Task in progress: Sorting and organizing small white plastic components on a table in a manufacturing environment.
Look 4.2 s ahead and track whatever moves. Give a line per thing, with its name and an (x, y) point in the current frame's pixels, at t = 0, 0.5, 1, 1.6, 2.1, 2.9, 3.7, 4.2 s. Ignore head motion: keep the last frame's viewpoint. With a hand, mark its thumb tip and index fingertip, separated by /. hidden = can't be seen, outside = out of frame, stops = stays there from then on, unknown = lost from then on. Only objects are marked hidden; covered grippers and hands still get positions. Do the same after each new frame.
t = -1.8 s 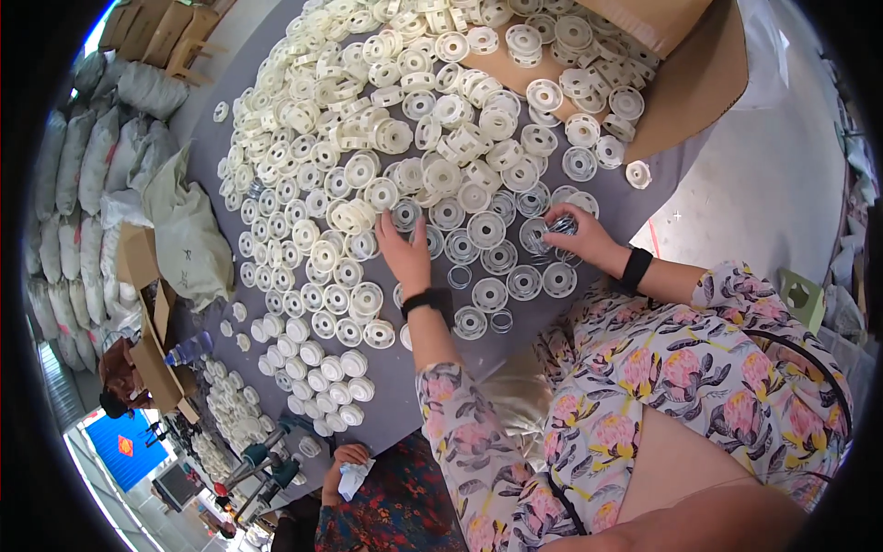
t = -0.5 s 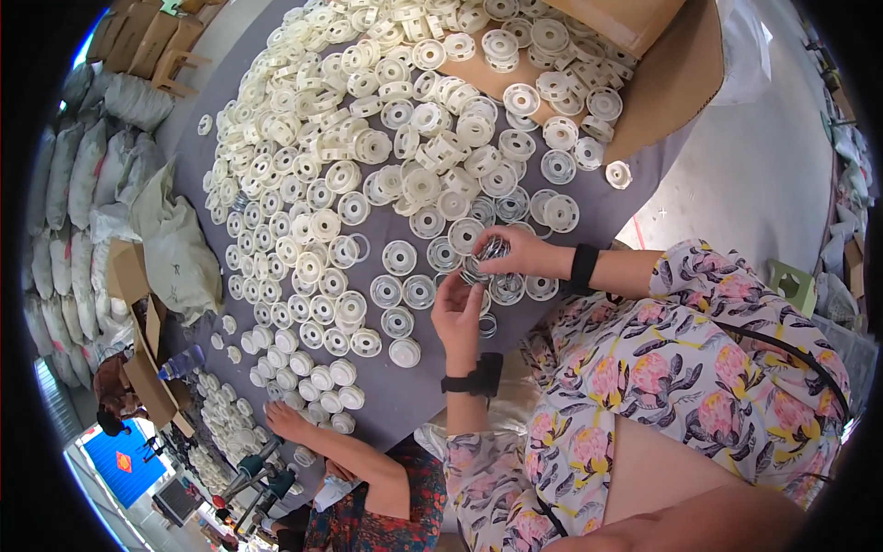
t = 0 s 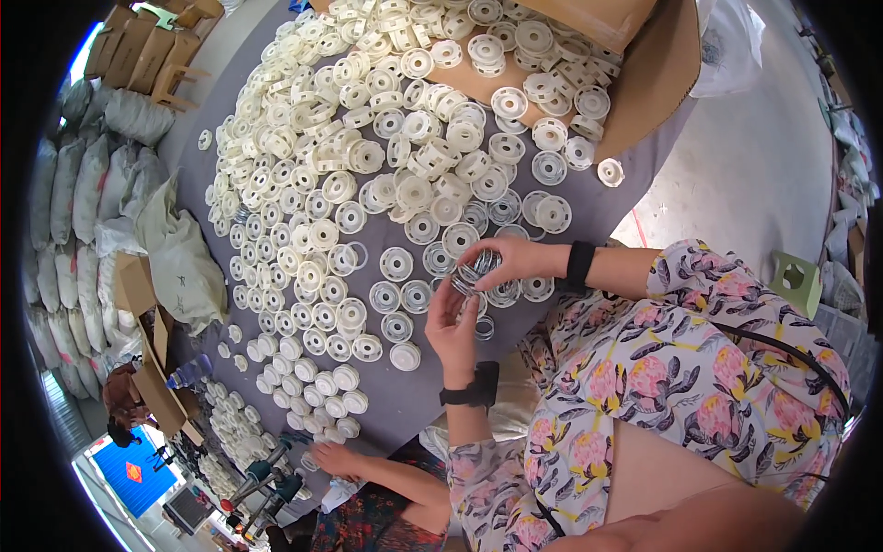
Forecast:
small bunch of metal springs: (477, 266) (481, 265) (487, 272) (483, 253) (499, 235) (519, 254) stops
white plastic wheel: hidden hidden hidden hidden hidden (413, 197) (410, 201) (413, 249)
left hand: (468, 296)/(451, 278) (467, 299)/(448, 283) (466, 299)/(464, 287) (474, 308)/(456, 295) (407, 273)/(381, 264) (431, 241)/(409, 223) (419, 221)/(392, 202) (426, 257)/(395, 242)
right hand: (478, 285)/(466, 264) (474, 291)/(468, 268) (483, 298)/(468, 267) (478, 284)/(470, 266) (484, 252)/(484, 235) (496, 234)/(497, 241) (509, 223)/(505, 236) (505, 228)/(501, 241)

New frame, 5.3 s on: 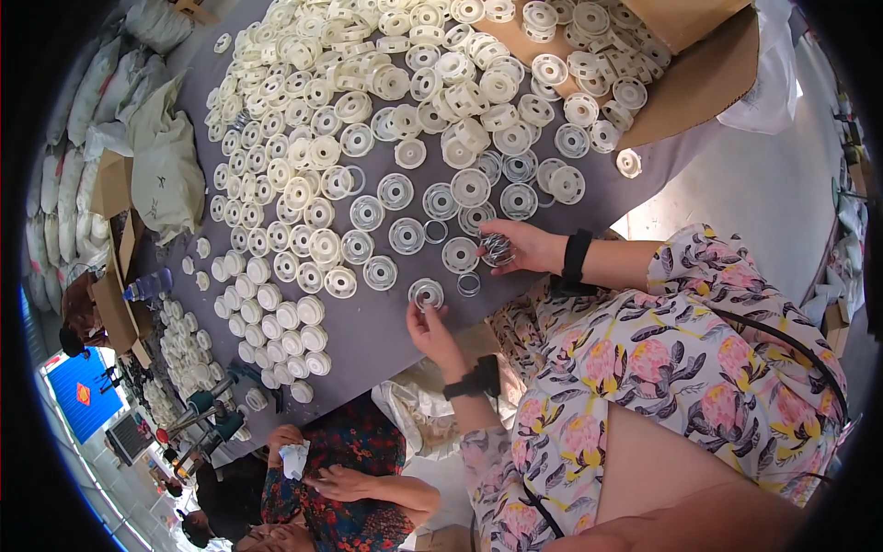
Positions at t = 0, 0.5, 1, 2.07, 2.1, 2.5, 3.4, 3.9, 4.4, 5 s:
small bunch of metal springs: (495, 248) (500, 246) (500, 256) (499, 271) (499, 272) (497, 262) (540, 222) (542, 237) (537, 240) (524, 247)
left hand: (428, 304)/(417, 296) (419, 305)/(405, 302) (507, 274)/(481, 250) (456, 270)/(473, 277) (457, 270)/(473, 278) (483, 278)/(476, 261) (469, 276)/(447, 258) (518, 269)/(503, 245) (499, 219)/(491, 208) (524, 262)/(510, 243)
right hand: (481, 225)/(481, 233) (491, 221)/(487, 234) (495, 234)/(490, 244) (495, 280)/(494, 259) (497, 284)/(496, 263) (503, 265)/(498, 249) (546, 201)/(537, 204) (547, 226)/(540, 226) (542, 226)/(538, 229) (529, 240)/(525, 242)

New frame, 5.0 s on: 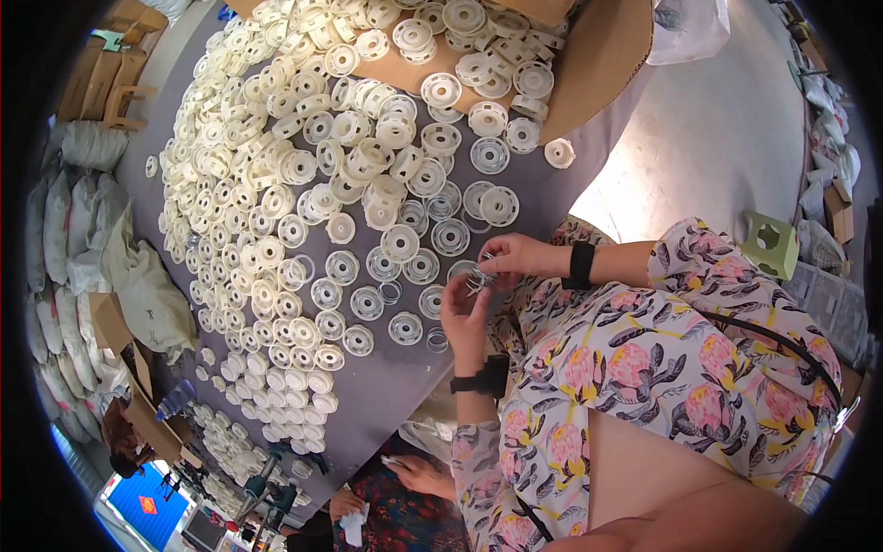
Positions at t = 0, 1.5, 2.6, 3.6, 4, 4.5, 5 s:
small bunch of metal springs: (480, 275) (528, 223) hidden hidden hidden hidden hidden
white plastic wheel: (498, 206) (507, 236) (424, 337) stops
left hand: (484, 289)/(466, 274) (518, 261)/(504, 240) (501, 266)/(481, 251) (413, 237)/(390, 232) (465, 346)/(438, 348) (436, 285)/(399, 279) (399, 274)/(372, 261)
right hand: (481, 269)/(480, 268) (531, 221)/(526, 218) (488, 227)/(477, 196) (454, 203)/(431, 175) (498, 223)/(471, 193) (436, 270)/(403, 260) (535, 221)/(515, 207)

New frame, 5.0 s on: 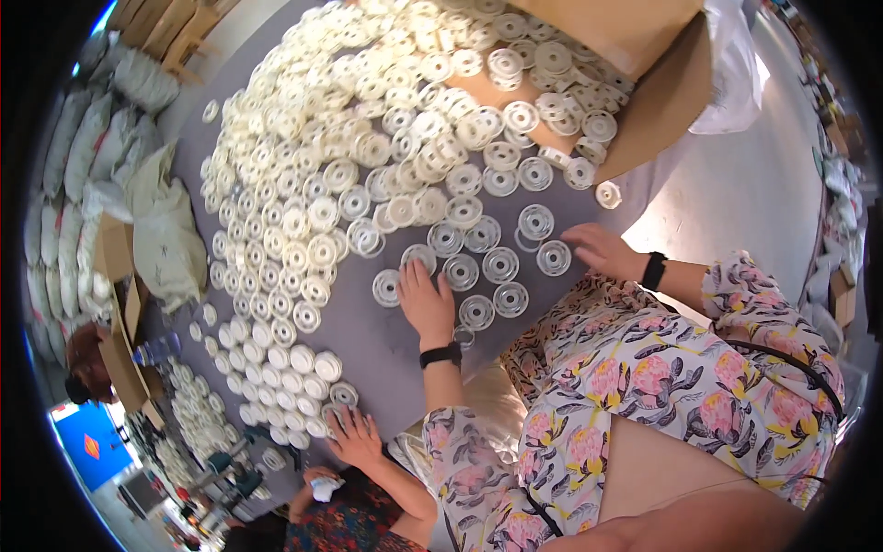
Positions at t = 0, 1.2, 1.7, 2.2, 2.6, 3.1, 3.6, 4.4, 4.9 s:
large bunch of metal springs: hidden hidden hidden (566, 360) (357, 413) (350, 387) (364, 379) (361, 360) (387, 362)
white plastic wheel: (437, 331) (437, 331) (437, 331) (437, 331) (437, 331) (340, 350) (252, 362) (218, 386) (218, 386)
left hand: (444, 277)/(421, 259) (402, 356)/(391, 347) (379, 376)/(373, 369) (395, 397)/(387, 376) (324, 386)/(311, 364) (294, 344)/(276, 325) (303, 360)/(282, 337) (311, 317)/(326, 320) (315, 328)/(302, 306)
right hand: (581, 253)/(566, 237) (672, 94)/(675, 75) (723, 107)/(717, 104) (581, 341)/(556, 321) (334, 393)/(336, 387) (336, 362)/(335, 359) (349, 353)/(346, 350) (343, 360)/(351, 344) (375, 347)/(383, 345)

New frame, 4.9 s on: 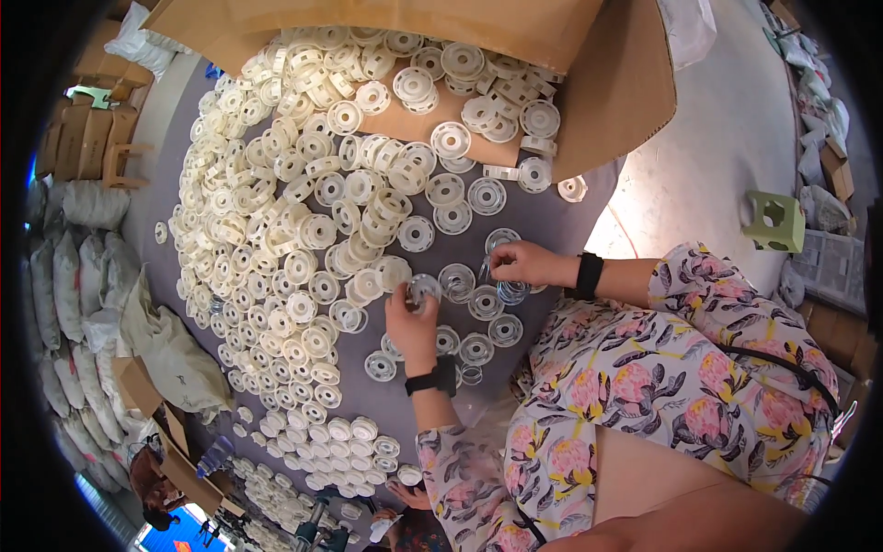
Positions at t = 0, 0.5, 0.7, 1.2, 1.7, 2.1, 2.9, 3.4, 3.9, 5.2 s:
large bunch of metal springs: (509, 287) (514, 297) (513, 300) (511, 299) (509, 301) (504, 304) (501, 293) (499, 292) (493, 303) (460, 300)
white plastic wheel: (422, 291) (435, 314) (439, 312) (443, 313) (443, 313) (443, 313) (443, 313) (443, 313) (443, 313) hidden
white plastic wheel: (393, 273) (393, 273) (393, 273) (398, 274) (399, 278) (415, 287) stops
white plastic cap: hidden hidden hidden hidden hidden hidden hidden (370, 331) (403, 349) (405, 352)
left hand: (428, 296)/(406, 285) (443, 317)/(419, 309) (441, 317)/(415, 308) (413, 285)/(383, 268) (429, 295)/(409, 286) (429, 293)/(408, 276) (422, 306)/(410, 295) (376, 331)/(358, 328) (406, 353)/(390, 349) (463, 330)/(437, 306)
right hand: (494, 277)/(497, 276) (496, 285)/(495, 286) (495, 289)/(493, 288) (493, 283)/(488, 286) (492, 281)/(488, 287) (487, 282)/(481, 292) (485, 271)/(476, 287) (487, 264)/(477, 283) (481, 274)/(471, 293) (453, 254)/(440, 286)

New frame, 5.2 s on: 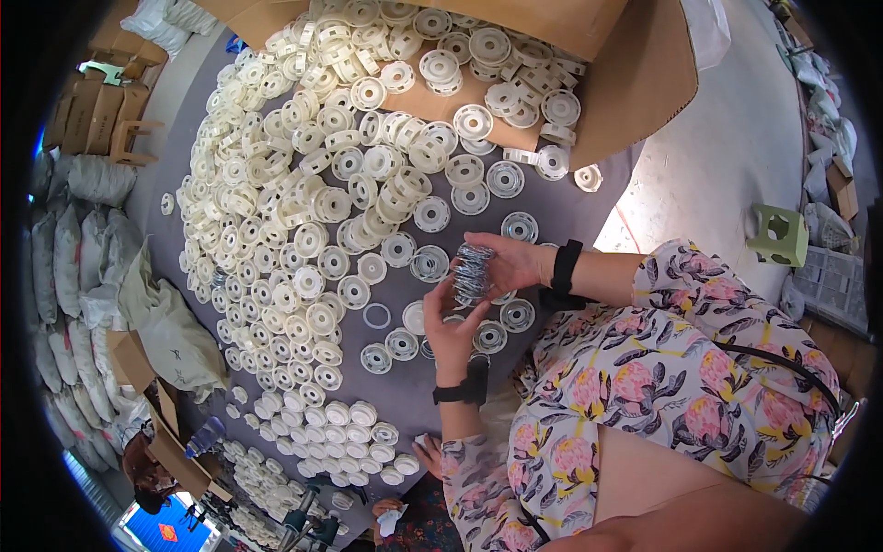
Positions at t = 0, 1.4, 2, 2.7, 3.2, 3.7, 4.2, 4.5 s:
large bunch of metal springs: (472, 273) (509, 307) (503, 312) (539, 281) (537, 284) (534, 284) (513, 303) (498, 317)
white plastic wheel: (353, 291) (353, 291) (353, 291) (353, 291) (351, 292) (387, 314) stops
left hand: (472, 303)/(449, 277) (456, 311)/(436, 294) (428, 302)/(417, 287) (465, 247)/(452, 230) (364, 298)/(356, 300) (371, 307)/(359, 306) (401, 308)/(382, 295) (433, 303)/(408, 286)
right hand: (469, 229)/(454, 259) (465, 291)/(460, 300) (457, 291)/(451, 291) (504, 252)/(504, 263) (501, 252)/(499, 261) (498, 253)/(494, 264) (473, 270)/(470, 286) (456, 288)/(455, 304)

